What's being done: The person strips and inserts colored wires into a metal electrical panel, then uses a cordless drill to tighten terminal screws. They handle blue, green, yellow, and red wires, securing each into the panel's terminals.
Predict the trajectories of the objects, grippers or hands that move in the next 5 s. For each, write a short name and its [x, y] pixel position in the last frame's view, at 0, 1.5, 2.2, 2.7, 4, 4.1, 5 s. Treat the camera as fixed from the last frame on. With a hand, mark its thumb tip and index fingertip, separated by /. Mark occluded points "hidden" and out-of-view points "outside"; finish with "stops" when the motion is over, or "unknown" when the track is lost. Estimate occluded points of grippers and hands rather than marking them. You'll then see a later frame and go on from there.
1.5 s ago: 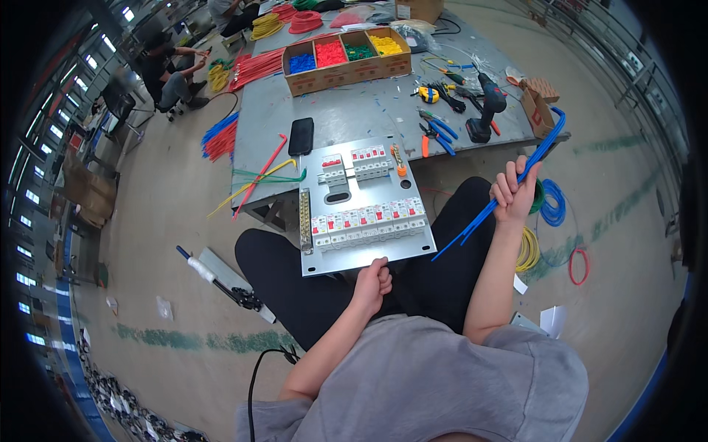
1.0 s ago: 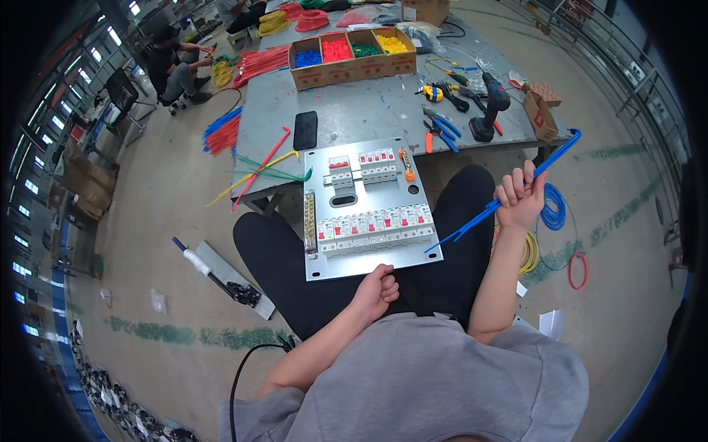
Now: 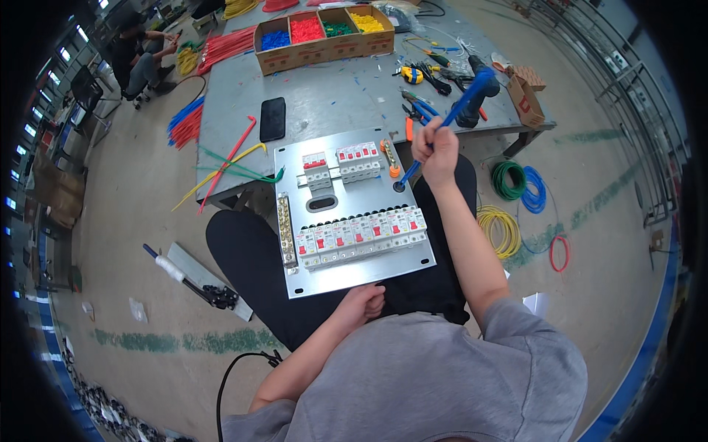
blue wire bundle: [445, 125] [402, 155] [389, 162] [389, 181] [393, 182] stops
left hand: [382, 288]/[372, 297] [365, 272]/[378, 283] [404, 165]/[394, 171] [398, 189]/[393, 191] [397, 192]/[391, 190] [396, 193]/[391, 191] [390, 184]/[391, 192]
right hand: [446, 127]/[430, 140] [387, 177]/[397, 183] [387, 187]/[393, 181] [393, 181]/[392, 177] [393, 183]/[396, 187] stops

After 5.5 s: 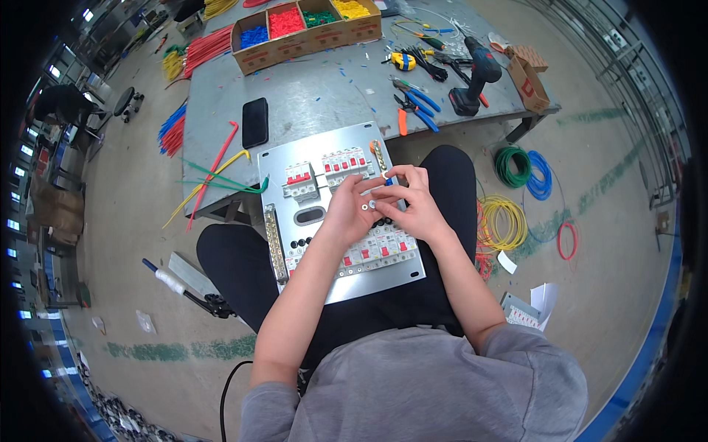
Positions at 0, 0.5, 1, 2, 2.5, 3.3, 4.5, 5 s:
small metal washer: [373, 204] [392, 168] [388, 169] hidden hidden hidden hidden hidden
left hand: [358, 177]/[386, 180] [361, 180]/[376, 187] [357, 179]/[378, 183] [374, 183]/[384, 187] [397, 188]/[398, 193] [393, 186]/[397, 191] [390, 191]/[398, 195] [388, 192]/[398, 195]
right hand: [381, 207]/[377, 194] [395, 168]/[397, 168] [391, 176]/[390, 170] [395, 178]/[394, 172] [389, 176]/[391, 172] [388, 174]/[396, 173] stops

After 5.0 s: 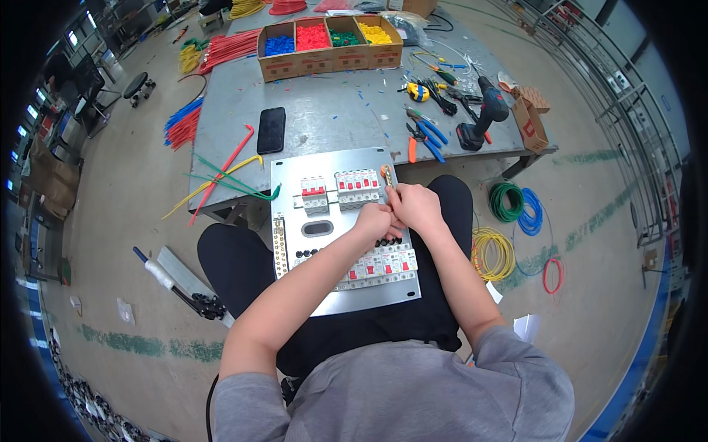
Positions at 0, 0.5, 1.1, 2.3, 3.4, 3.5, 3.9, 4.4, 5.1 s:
small green-handled wrench: [414, 114] [414, 114] [414, 114] [414, 114] [414, 114] [422, 115] [424, 113] [442, 112] [409, 180]
left hand: [393, 216]/[401, 220] [396, 218]/[402, 221] [394, 218]/[403, 221] [399, 213]/[403, 221] [396, 201]/[387, 197] [396, 203]/[387, 201] [385, 211]/[387, 207] [398, 213]/[388, 215] [400, 210]/[400, 223]
right hand: [394, 196]/[403, 200] [394, 200]/[404, 203] [393, 196]/[405, 200] [394, 197]/[405, 198] [431, 120]/[433, 118] [429, 120]/[431, 119] [426, 123]/[435, 123] [444, 111]/[451, 111] [413, 160]/[411, 165]

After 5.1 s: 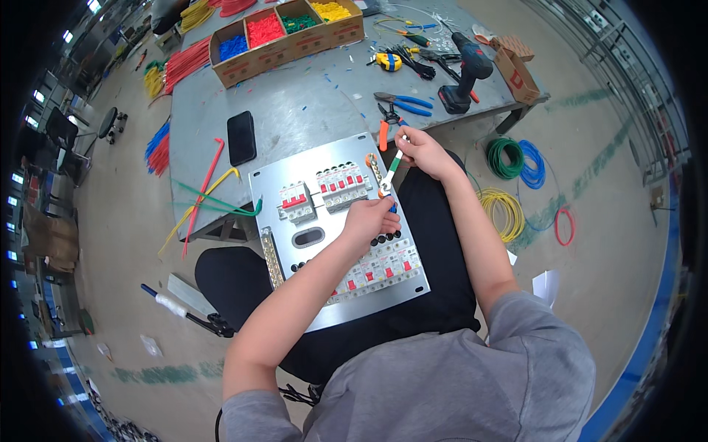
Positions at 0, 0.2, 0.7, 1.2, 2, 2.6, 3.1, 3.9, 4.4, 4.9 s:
small green-handled wrench: [395, 165] [393, 168] [403, 193] [408, 214] [397, 178] [400, 210] [395, 178] [409, 189] [394, 178] [397, 191]
right hand: [396, 140]/[395, 146] [394, 142]/[393, 149] [416, 185]/[424, 191] [414, 221]/[420, 226] [415, 169]/[409, 169] [411, 211]/[411, 222] [412, 166]/[412, 170] [421, 186]/[423, 193] [404, 168]/[405, 173] [407, 199]/[410, 193]

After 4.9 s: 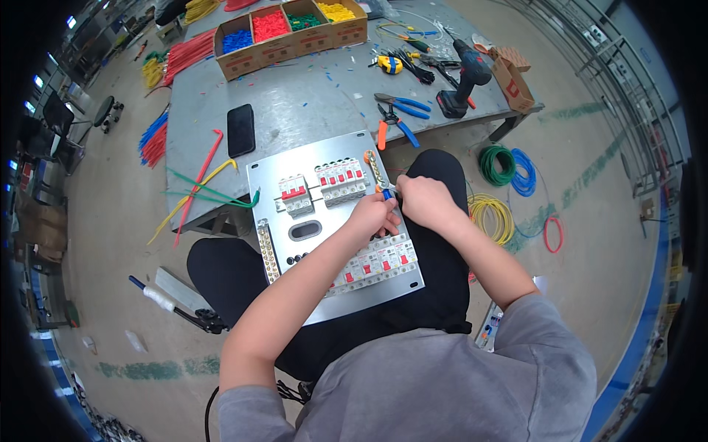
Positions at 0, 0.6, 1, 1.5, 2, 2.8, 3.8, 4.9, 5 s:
small green-handled wrench: [396, 188] [388, 193] [403, 181] [396, 182] [403, 180] [384, 169] [401, 182] [396, 190] [395, 191]
right hand: [404, 198]/[407, 192] [390, 201]/[397, 201] [409, 175]/[409, 178] [401, 184]/[404, 186] [407, 177]/[409, 180] [385, 166]/[387, 163] [405, 178]/[407, 179] [397, 189]/[403, 191] [399, 189]/[403, 192]

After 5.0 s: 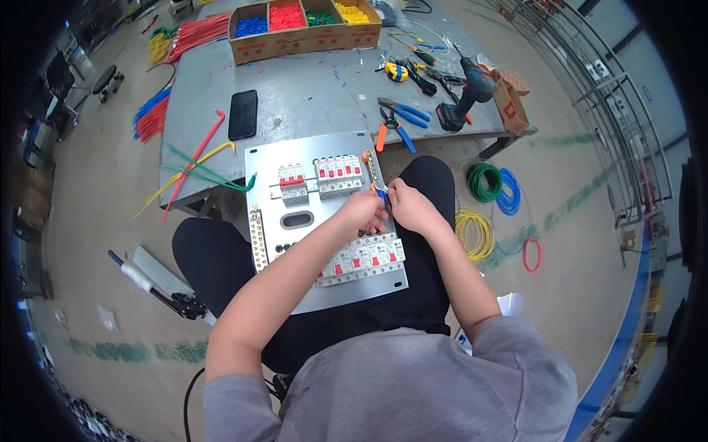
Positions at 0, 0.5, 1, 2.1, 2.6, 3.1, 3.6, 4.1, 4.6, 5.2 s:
small green-handled wrench: [388, 192] [382, 180] [378, 179] [385, 181] [383, 181] [384, 180] [387, 183] [385, 186] [385, 187] [412, 168]
right hand: [392, 191]/[396, 194] [391, 176]/[392, 181] [384, 173]/[384, 173] [378, 177]/[388, 177] [386, 182]/[394, 176] [388, 184]/[395, 174] [392, 185]/[398, 180] [389, 188]/[393, 184] [389, 189]/[393, 187] [406, 171]/[412, 168]

